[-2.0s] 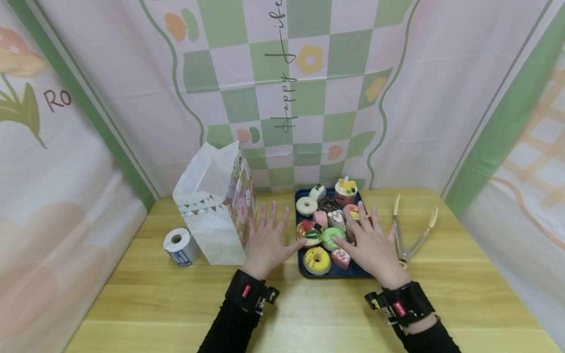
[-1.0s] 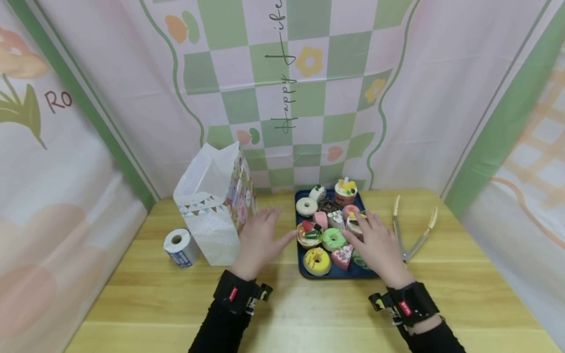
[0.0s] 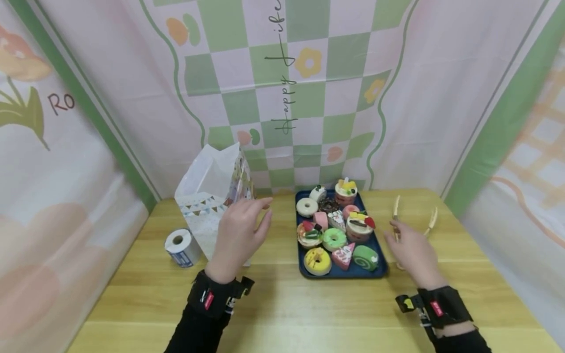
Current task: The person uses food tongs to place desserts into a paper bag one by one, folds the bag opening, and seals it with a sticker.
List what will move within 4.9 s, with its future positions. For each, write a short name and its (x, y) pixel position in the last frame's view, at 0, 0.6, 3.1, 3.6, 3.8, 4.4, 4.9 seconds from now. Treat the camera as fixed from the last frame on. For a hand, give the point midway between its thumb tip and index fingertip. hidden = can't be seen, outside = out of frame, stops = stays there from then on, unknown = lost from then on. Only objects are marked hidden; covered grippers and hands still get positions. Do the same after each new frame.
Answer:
white patterned paper bag: (217, 204) (217, 204) (222, 210) (228, 210) stops
cream-tipped metal food tongs: (415, 226) (415, 226) (414, 229) (410, 223) (405, 226) (395, 255) (397, 263)
left hand: (280, 207) (261, 201) (237, 223) (241, 226) stops
right hand: (398, 226) (404, 231) (434, 242) (436, 236) (433, 246) (429, 277) (428, 284)

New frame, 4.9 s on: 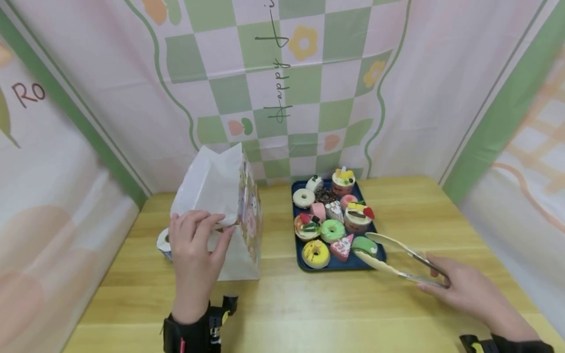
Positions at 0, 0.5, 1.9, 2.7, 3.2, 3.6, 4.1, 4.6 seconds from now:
white patterned paper bag: (222, 210) (224, 216) (224, 223) stops
cream-tipped metal food tongs: (406, 263) (404, 263) (367, 204) (304, 182) (265, 186) (261, 194) (260, 194) (270, 193)
green swiss roll cake: (365, 246) (365, 246) (325, 184) (256, 167) (214, 175) (211, 188) (211, 189) (237, 231)
left hand: (236, 225) (240, 232) (248, 238) (250, 237) (250, 241) stops
right hand: (430, 276) (428, 274) (394, 218) (335, 187) (298, 189) (292, 199) (291, 199) (301, 198)

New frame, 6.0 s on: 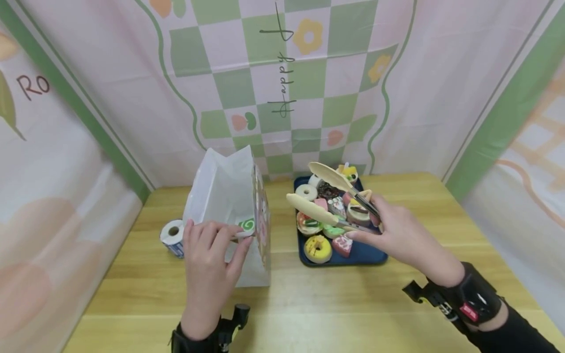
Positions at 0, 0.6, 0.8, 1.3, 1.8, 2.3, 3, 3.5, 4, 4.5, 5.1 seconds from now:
cream-tipped metal food tongs: (343, 208) (355, 228) (357, 234) (361, 241) (368, 246) (371, 251) (372, 254) (372, 254) (376, 250) (376, 237) (369, 225)
pink triangular cake slice: (343, 245) (343, 245) (343, 245) (343, 245) (343, 245) (343, 245) (343, 245) (342, 239) (345, 233) (339, 220) (330, 207)
right hand: (367, 224) (380, 241) (384, 243) (387, 253) (394, 258) (398, 262) (398, 265) (398, 264) (402, 264) (401, 256) (399, 244)

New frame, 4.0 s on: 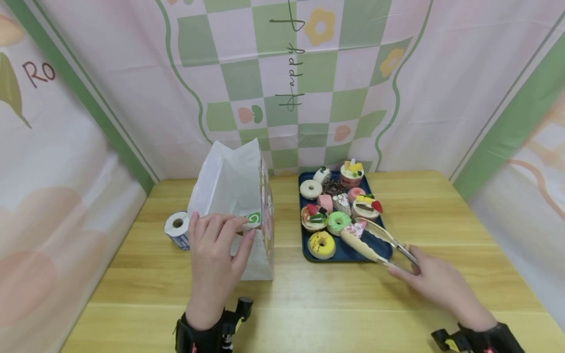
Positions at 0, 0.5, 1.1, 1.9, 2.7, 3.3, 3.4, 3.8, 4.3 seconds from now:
cream-tipped metal food tongs: (381, 248) (382, 236) (376, 223) (368, 207) (346, 189) (315, 184) (313, 184) (293, 186) (279, 188)
pink triangular cake slice: (354, 230) (349, 216) (342, 203) (329, 182) (303, 164) (268, 162) (267, 163) (246, 166) (232, 171)
right hand: (407, 263) (407, 256) (406, 244) (395, 228) (372, 205) (345, 206) (341, 203) (322, 199) (308, 202)

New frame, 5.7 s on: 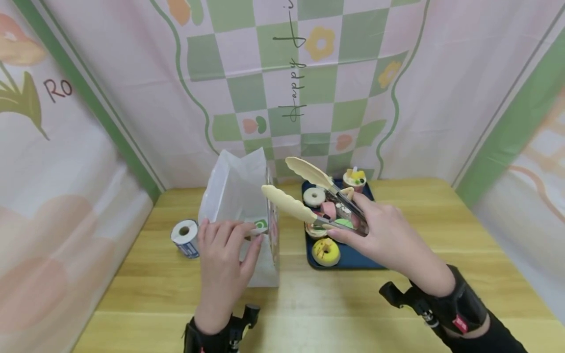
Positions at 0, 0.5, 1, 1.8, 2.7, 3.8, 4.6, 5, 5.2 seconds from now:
cream-tipped metal food tongs: (321, 202) (334, 212) (344, 229) (353, 248) (354, 251) (366, 258) (357, 259) stops
right hand: (350, 227) (361, 237) (371, 251) (378, 256) (380, 256) (391, 261) (382, 264) stops

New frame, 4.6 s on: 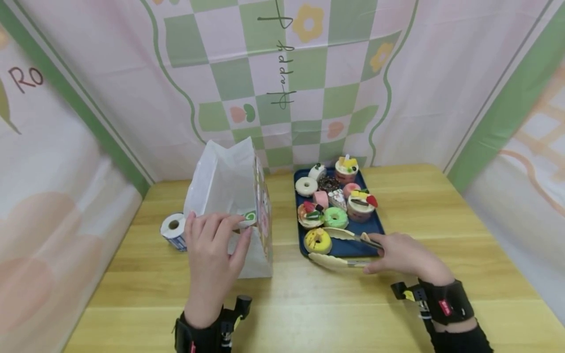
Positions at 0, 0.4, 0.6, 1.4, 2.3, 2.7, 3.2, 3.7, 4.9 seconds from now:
cream-tipped metal food tongs: (350, 249) (350, 250) (350, 248) (354, 241) (355, 228) (353, 222) (349, 217) (348, 206) (323, 179)
yellow iced donut: (318, 241) (318, 241) (318, 241) (318, 231) (315, 208) (314, 201) (311, 193) (308, 180) (273, 155)
right hand: (374, 253) (374, 253) (375, 252) (381, 246) (381, 237) (377, 239) (374, 236) (376, 228) (350, 199)

